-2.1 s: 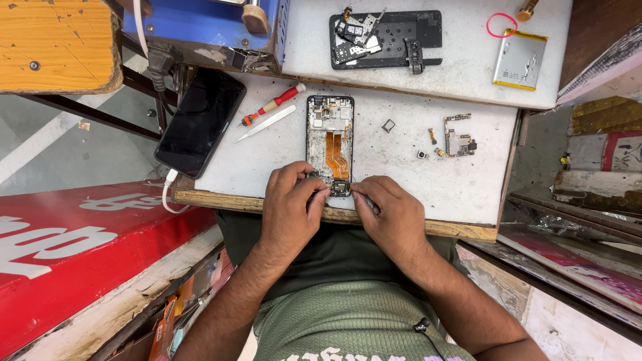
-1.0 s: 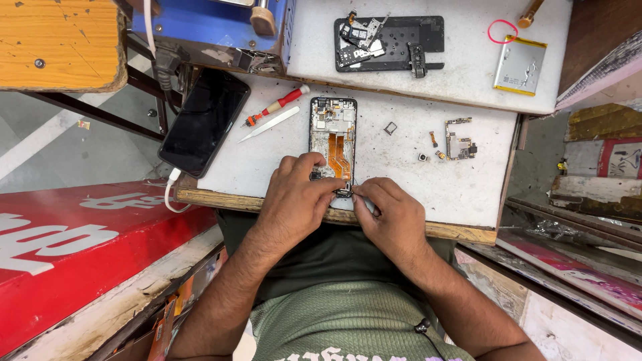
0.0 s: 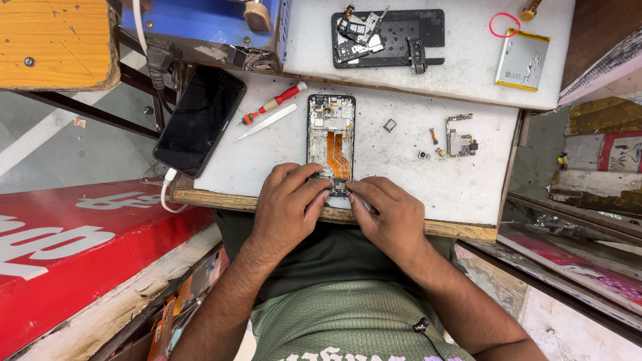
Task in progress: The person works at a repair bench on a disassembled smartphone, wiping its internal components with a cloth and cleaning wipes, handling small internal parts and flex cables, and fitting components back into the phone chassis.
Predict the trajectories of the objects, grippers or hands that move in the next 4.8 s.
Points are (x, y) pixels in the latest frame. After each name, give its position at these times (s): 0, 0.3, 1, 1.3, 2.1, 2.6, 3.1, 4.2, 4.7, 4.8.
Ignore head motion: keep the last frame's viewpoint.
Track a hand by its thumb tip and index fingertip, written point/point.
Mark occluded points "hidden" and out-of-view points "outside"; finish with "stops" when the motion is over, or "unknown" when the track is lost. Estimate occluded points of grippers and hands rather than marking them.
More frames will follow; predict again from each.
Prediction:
left hand: (326, 196)/(325, 182) (326, 199)/(323, 184) (324, 199)/(325, 185) (323, 200)/(326, 188) (333, 206)/(341, 187) (329, 205)/(336, 188) (330, 205)/(336, 189) (333, 204)/(334, 188) (329, 199)/(331, 179) (327, 201)/(332, 179)
right hand: (352, 196)/(350, 183) (350, 198)/(347, 184) (346, 200)/(347, 178) (345, 201)/(347, 181) (370, 194)/(368, 177) (369, 213)/(360, 204) (365, 218)/(354, 204) (368, 207)/(362, 199) (371, 200)/(366, 192) (368, 199)/(362, 188)

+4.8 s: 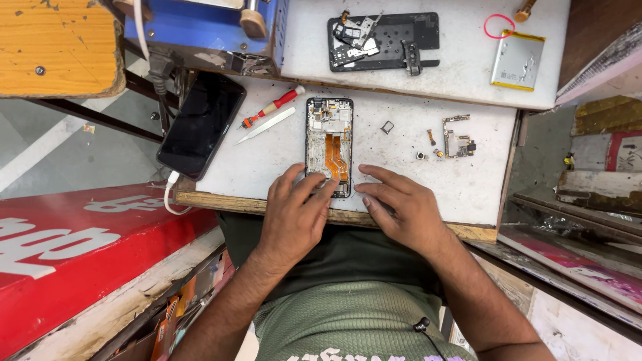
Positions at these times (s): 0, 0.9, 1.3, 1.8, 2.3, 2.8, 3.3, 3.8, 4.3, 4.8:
left hand: (327, 203)/(331, 180) (326, 200)/(331, 181) (325, 198)/(330, 179) (326, 199)/(332, 178) (330, 186)/(335, 174) (329, 199)/(332, 183) stops
right hand: (368, 200)/(361, 189) (362, 195)/(354, 182) (365, 182)/(333, 165) (363, 179)/(333, 154) (361, 175)/(332, 150) (361, 175)/(332, 151) (363, 174)/(334, 150) (373, 185)/(349, 158) (370, 187)/(350, 147) (369, 186)/(349, 149)

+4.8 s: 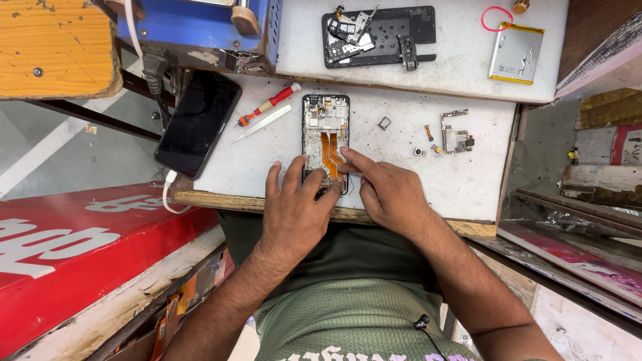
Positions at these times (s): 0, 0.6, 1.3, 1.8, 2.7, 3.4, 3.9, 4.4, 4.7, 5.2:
left hand: (331, 199)/(337, 183) (334, 202)/(338, 181) (339, 203)/(336, 187) (326, 160)/(318, 139) (337, 144)/(324, 133) (341, 132)/(333, 125) (341, 135)/(329, 126) (338, 142)/(330, 127) (336, 151)/(331, 133) (335, 153)/(332, 130)
right hand: (368, 183)/(347, 146) (367, 177)/(351, 150) (366, 179)/(349, 154) (368, 181)/(349, 173) (331, 198)/(329, 163) (334, 201)/(328, 170) (334, 208)/(325, 175) (343, 198)/(325, 165) (333, 205)/(325, 174) (428, 167)/(423, 159)

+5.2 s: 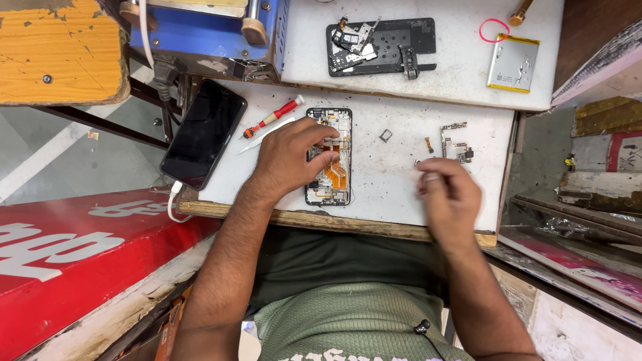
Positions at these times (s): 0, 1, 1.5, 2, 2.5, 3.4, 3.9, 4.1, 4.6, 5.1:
phone motherboard: (455, 147) (455, 147) (455, 147) (454, 152) (432, 165) (370, 189) (371, 188) (394, 179) (434, 163) (334, 144)
left hand: (337, 160)/(334, 137) (304, 159)/(303, 149) (307, 157)/(299, 164) (310, 159)/(301, 163) (313, 167)/(310, 161) (356, 209)/(351, 168) (354, 210)/(345, 168) (351, 206)/(341, 168) (302, 166)/(298, 149) (322, 166)/(314, 123)
right hand: (428, 173)/(423, 165) (415, 171)/(420, 152) (481, 151)/(486, 150) (454, 171)/(466, 143) (446, 172)/(464, 150) (380, 185)/(384, 156) (375, 187)/(382, 156) (395, 182)/(408, 151) (434, 169)/(448, 143) (346, 160)/(347, 122)

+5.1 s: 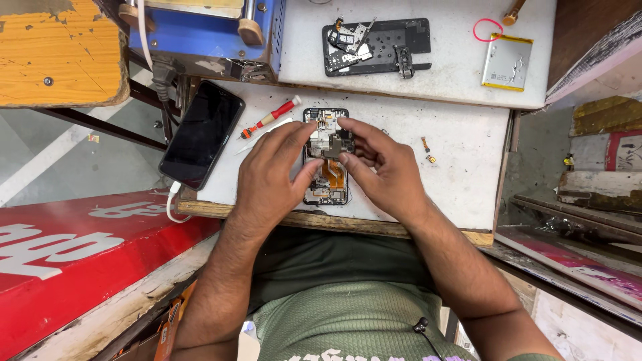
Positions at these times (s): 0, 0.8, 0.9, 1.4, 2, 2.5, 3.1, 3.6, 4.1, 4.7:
phone motherboard: (331, 142) (406, 169) (448, 151) (453, 148) (402, 158) (403, 163) (398, 167) stops
small camera module: (407, 164) (407, 164) (407, 164) (406, 170) (386, 162) (386, 167) (378, 166) stops
left hand: (320, 166)/(311, 123) (379, 187)/(379, 143) (394, 178)/(394, 132) (394, 178)/(398, 166) (377, 175)/(381, 158) (379, 176)/(382, 162) (379, 178)/(374, 147) (379, 179)/(379, 160) stops
right hand: (344, 160)/(344, 122) (426, 163)/(427, 134) (459, 155)/(466, 130) (450, 158)/(476, 129) (391, 169)/(411, 136) (392, 173)/(413, 144) (390, 175)/(410, 150) (390, 175)/(407, 156) stops

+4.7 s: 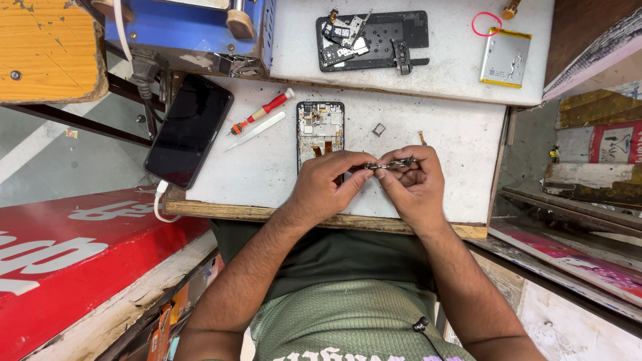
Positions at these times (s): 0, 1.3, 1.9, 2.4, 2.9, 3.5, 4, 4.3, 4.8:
phone motherboard: (391, 164) (392, 166) (394, 167) (394, 164) (390, 163) (334, 120) (323, 123) stops
left hand: (371, 176)/(371, 160) (370, 176)/(371, 159) (370, 178)/(372, 159) (369, 171)/(371, 147) (276, 148)/(274, 135) (288, 141)/(285, 119) (311, 149)/(302, 107) (310, 146)/(299, 108) (312, 138)/(293, 108)
right hand: (383, 172)/(399, 154) (382, 172)/(397, 153) (383, 174)/(398, 158) (382, 171)/(394, 151) (383, 169)/(391, 140) (342, 128)/(339, 105) (339, 129)/(338, 112) (340, 133)/(341, 107) (338, 135)/(337, 110)

